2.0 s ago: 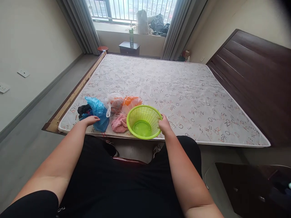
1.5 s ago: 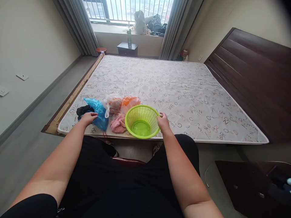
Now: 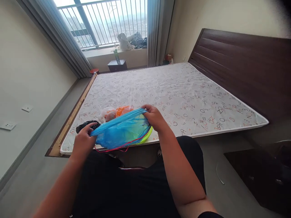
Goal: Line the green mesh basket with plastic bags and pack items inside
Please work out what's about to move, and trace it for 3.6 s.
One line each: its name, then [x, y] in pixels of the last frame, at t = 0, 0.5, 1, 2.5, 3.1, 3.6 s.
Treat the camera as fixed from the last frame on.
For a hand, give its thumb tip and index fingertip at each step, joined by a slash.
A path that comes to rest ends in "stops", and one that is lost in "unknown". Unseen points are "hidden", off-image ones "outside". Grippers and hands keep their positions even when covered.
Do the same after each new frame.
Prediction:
blue drawstring plastic bag: [122, 130] [135, 122] [148, 117] [129, 122] [128, 123] [135, 127]
right hand: [142, 112]/[140, 111] [167, 99]/[163, 105] [181, 95]/[167, 101] [147, 111]/[144, 112] [137, 122]/[137, 115] [146, 117]/[144, 113]

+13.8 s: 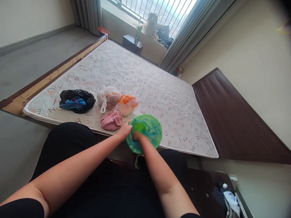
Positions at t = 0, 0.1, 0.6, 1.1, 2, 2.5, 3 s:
green mesh basket: [144, 134] [144, 134] [144, 134] [144, 133] [142, 124] [146, 123] [146, 123]
blue drawstring plastic bag: [145, 133] [146, 133] [144, 135] [143, 135] [142, 125] [146, 124] [146, 124]
left hand: [132, 128]/[136, 121] [131, 128]/[136, 121] [131, 128]/[135, 121] [130, 127]/[134, 118] [133, 118]/[131, 112] unknown

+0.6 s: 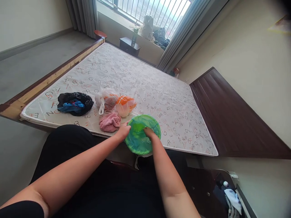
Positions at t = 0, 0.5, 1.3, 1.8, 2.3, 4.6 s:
green mesh basket: [143, 134] [143, 134] [140, 124] stops
blue drawstring plastic bag: [143, 136] [142, 135] [140, 125] stops
black plastic bag: [75, 104] [75, 104] [75, 104] [75, 104] [75, 104] [103, 137]
left hand: [130, 129]/[134, 122] [129, 128]/[132, 119] [131, 119]/[129, 113] unknown
right hand: [142, 130]/[140, 130] [137, 127]/[135, 125] unknown

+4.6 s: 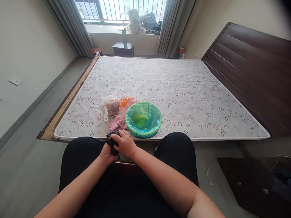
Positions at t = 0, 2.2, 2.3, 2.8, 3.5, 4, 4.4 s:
black plastic bag: [112, 142] [116, 144] [117, 142] [139, 127] [142, 121] [141, 126] [141, 126]
left hand: [116, 138]/[117, 136] [109, 126]/[123, 123] [112, 126]/[125, 124] [131, 134]/[133, 132] stops
right hand: [112, 145]/[110, 138] [112, 141]/[110, 140] [112, 140]/[113, 141] [139, 115]/[143, 121] [143, 117]/[145, 115] [170, 111]/[171, 111] [163, 114]/[164, 114]

